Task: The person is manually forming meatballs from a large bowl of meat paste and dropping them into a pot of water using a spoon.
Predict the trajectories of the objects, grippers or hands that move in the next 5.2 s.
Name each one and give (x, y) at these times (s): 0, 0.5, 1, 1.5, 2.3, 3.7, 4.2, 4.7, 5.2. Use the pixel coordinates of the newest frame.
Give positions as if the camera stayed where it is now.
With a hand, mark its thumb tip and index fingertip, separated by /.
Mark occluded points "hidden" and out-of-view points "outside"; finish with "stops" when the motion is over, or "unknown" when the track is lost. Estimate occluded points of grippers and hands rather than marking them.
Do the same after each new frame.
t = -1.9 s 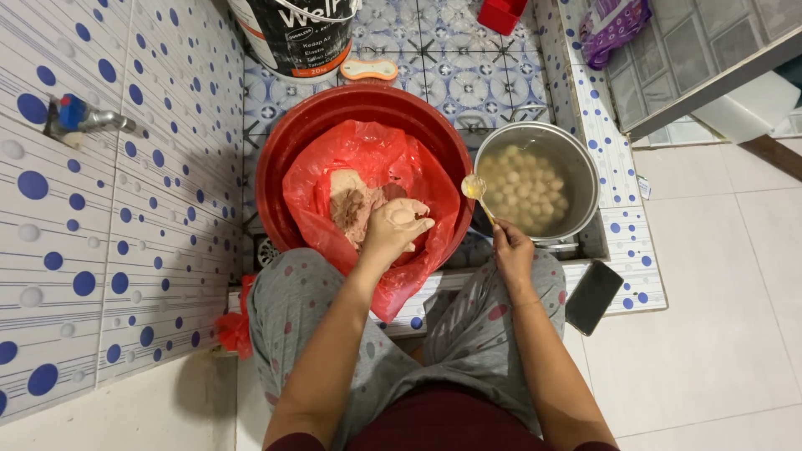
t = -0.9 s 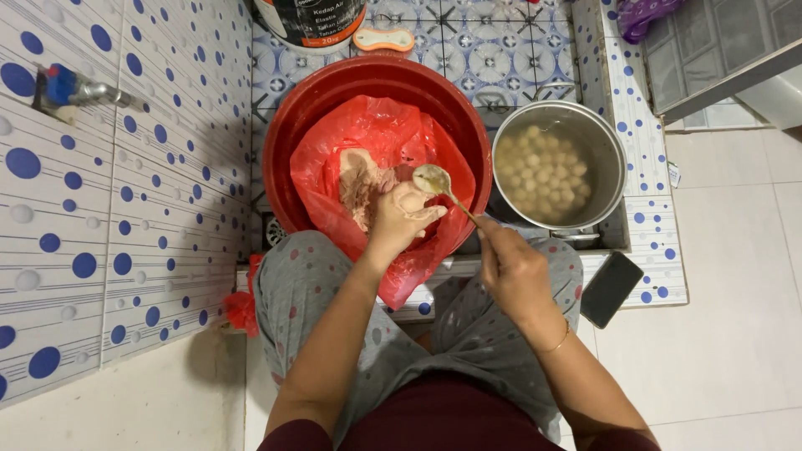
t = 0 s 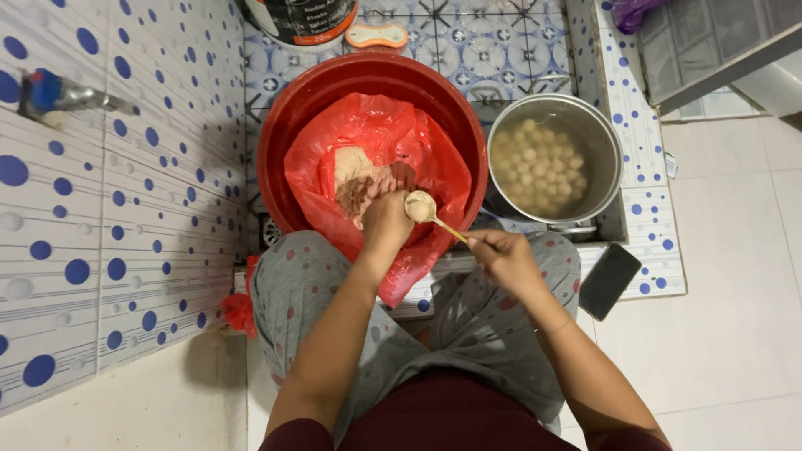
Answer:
gold metal spoon: (437, 220) (530, 182) (504, 180) (437, 234) (426, 246) (504, 189) stops
raw meatball: (419, 207) (518, 173) hidden hidden hidden hidden hidden hidden hidden
left hand: (408, 210)/(412, 206) (410, 208)/(412, 208) (427, 197)/(415, 204) (420, 183)/(405, 187) (404, 183)/(398, 180) (357, 168)/(353, 180) (428, 192)/(403, 203) (426, 197)/(413, 193) (441, 203)/(418, 205)
right hand: (472, 240)/(464, 238) (546, 193)/(543, 191) (528, 208)/(523, 208) (463, 257)/(455, 252) (443, 273)/(432, 259) (525, 221)/(520, 210) (514, 224)/(511, 213) stops

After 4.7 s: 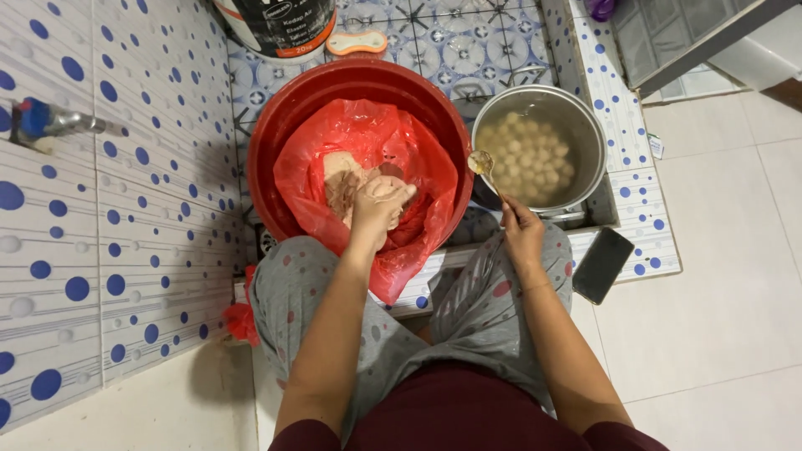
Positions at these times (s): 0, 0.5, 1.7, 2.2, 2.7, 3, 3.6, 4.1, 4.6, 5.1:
gold metal spoon: (489, 177) (490, 176) (488, 176) (487, 175) (487, 175) (495, 175) (432, 186) (414, 197) (447, 210) (512, 172)
raw meatball: (383, 189) (388, 187) (386, 192) (386, 188) (388, 193) (385, 192) (392, 194) (390, 193) (428, 193) hidden
left hand: (415, 187)/(403, 185) (429, 191)/(408, 195) (422, 193)/(408, 182) (409, 186)/(402, 192) (420, 198)/(408, 191) (424, 202)/(405, 204) (428, 203)/(415, 187) (424, 197)/(413, 196) (397, 209)/(402, 207) (401, 210)/(403, 209)
right hand: (506, 205)/(502, 195) (507, 204)/(502, 195) (507, 203)/(503, 194) (506, 204)/(502, 194) (506, 204)/(502, 194) (511, 206)/(508, 197) (465, 218)/(452, 204) (450, 232)/(436, 220) (474, 227)/(468, 224) (529, 182)/(525, 179)

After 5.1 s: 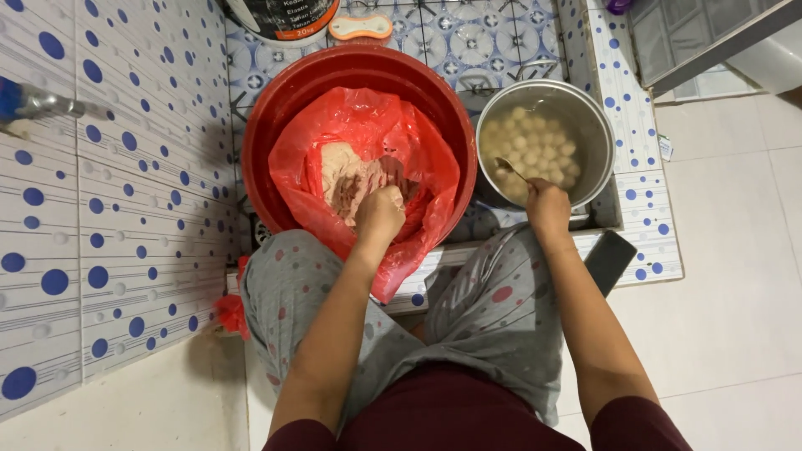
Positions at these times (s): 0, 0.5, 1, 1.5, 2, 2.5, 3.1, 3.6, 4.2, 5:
gold metal spoon: (515, 173) (519, 159) (517, 156) (518, 152) (518, 151) (520, 153) (518, 156) (522, 153) (525, 172) (512, 169)
pale pink meat paste: (353, 179) (372, 183) (357, 178) (379, 183) (351, 180) (354, 181) (361, 182) (384, 176) (364, 180) (338, 178)
left hand: (399, 208)/(401, 207) (361, 162)/(350, 164) (392, 164)/(396, 174) (390, 97)/(377, 72) (382, 181)/(375, 173) (371, 183)/(362, 169) (356, 188)/(340, 185) (407, 202)/(404, 181) (329, 144)/(352, 166) (337, 143)/(361, 162)
right hand: (532, 184)/(528, 181) (533, 181)/(530, 175) (533, 177)/(529, 171) (534, 177)/(530, 169) (533, 174)/(530, 168) (534, 175)/(531, 169) (533, 176)/(529, 170) (537, 174)/(532, 169) (540, 203)/(539, 195) (527, 198)/(524, 190)

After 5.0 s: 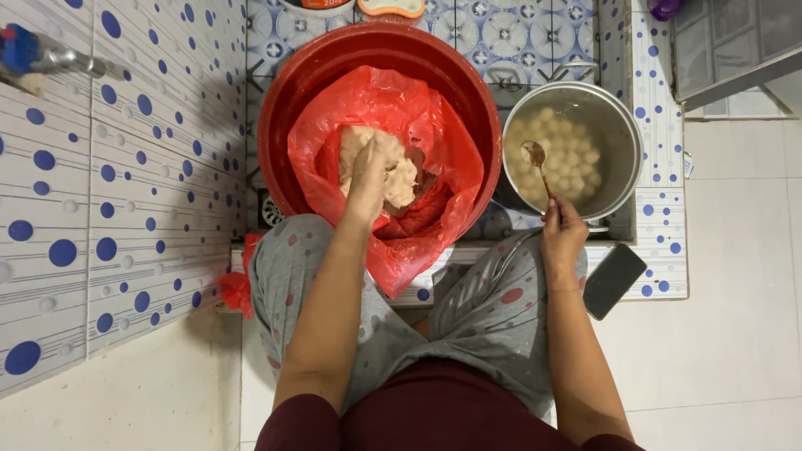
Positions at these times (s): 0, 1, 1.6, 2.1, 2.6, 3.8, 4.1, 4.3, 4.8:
gold metal spoon: (541, 170) (540, 170) (539, 169) (540, 168) (540, 168) (540, 169) (541, 168) (545, 168) (464, 159)
raw meatball: hidden hidden (381, 157) (385, 159) (386, 155) (391, 162) (387, 162) (390, 157) (402, 161)
left hand: (374, 127)/(394, 149) (392, 146)/(393, 164) (425, 165)/(405, 170) (425, 165)/(414, 150) (415, 158)/(400, 165) (431, 165)/(416, 151) (423, 169)/(410, 169) (429, 161)/(408, 166) (439, 171)/(424, 154)
right hand: (553, 202)/(551, 193) (554, 200)/(551, 191) (553, 201)/(550, 191) (554, 199)/(551, 190) (554, 201)/(551, 190) (553, 200)/(550, 191) (554, 200)/(552, 191) (559, 204)/(554, 193) (493, 196)/(486, 183)

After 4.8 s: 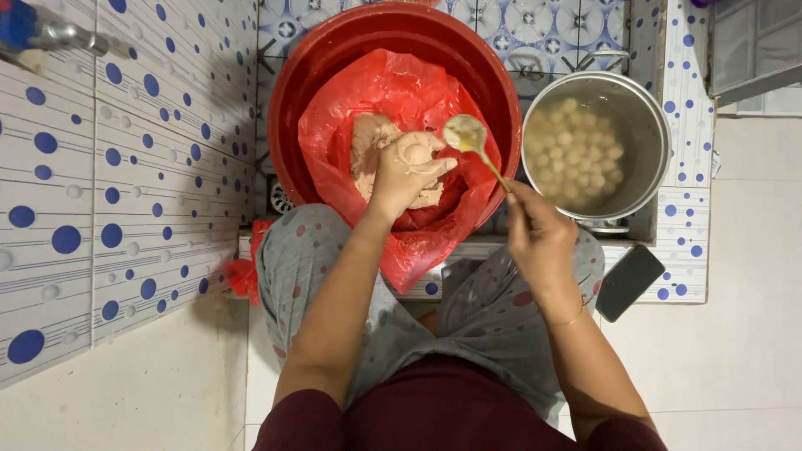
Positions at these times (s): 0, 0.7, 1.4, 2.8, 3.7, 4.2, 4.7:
gold metal spoon: (482, 154) (451, 164) (578, 162) (577, 179) stops
pale pink meat paste: (388, 163) (384, 158) (396, 161) (413, 164) (409, 166) (402, 164) (402, 166)
raw meatball: (416, 153) (425, 154) (568, 144) hidden hidden hidden hidden
left hand: (455, 165)/(439, 146) (445, 166)/(440, 158) (404, 152)/(401, 145) (417, 134)/(411, 147) (449, 143)/(427, 153) (453, 159)/(439, 147) (445, 159)/(441, 157)
right hand: (511, 194)/(505, 181) (474, 199)/(463, 185) (595, 181)/(591, 176) (589, 210)/(588, 201) stops

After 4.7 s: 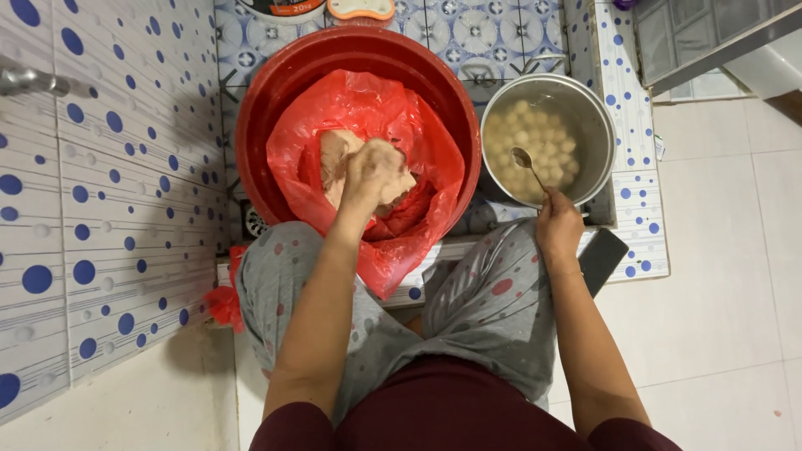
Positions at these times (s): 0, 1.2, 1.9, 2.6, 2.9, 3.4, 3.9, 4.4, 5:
gold metal spoon: (531, 169) (533, 169) (533, 170) (498, 159) (453, 161) (426, 159) (420, 184) (531, 158) (506, 157)
raw meatball: hidden (384, 162) (385, 164) (386, 157) (389, 163) (388, 164) (401, 173) (520, 145) hidden
left hand: (403, 159)/(399, 158) (421, 170)/(409, 151) (417, 162)/(407, 160) (393, 146)/(397, 166) (428, 167)/(409, 145) (423, 174)/(412, 176) (397, 180)/(398, 178) (398, 173)/(397, 172) (427, 162)/(397, 168)
right hand: (548, 195)/(544, 187) (548, 194)/(547, 186) (549, 194)/(547, 186) (523, 194)/(518, 185) (482, 200)/(474, 186) (464, 200)/(455, 187) (448, 215)/(440, 209) (551, 179)/(546, 175) (531, 185)/(526, 180)

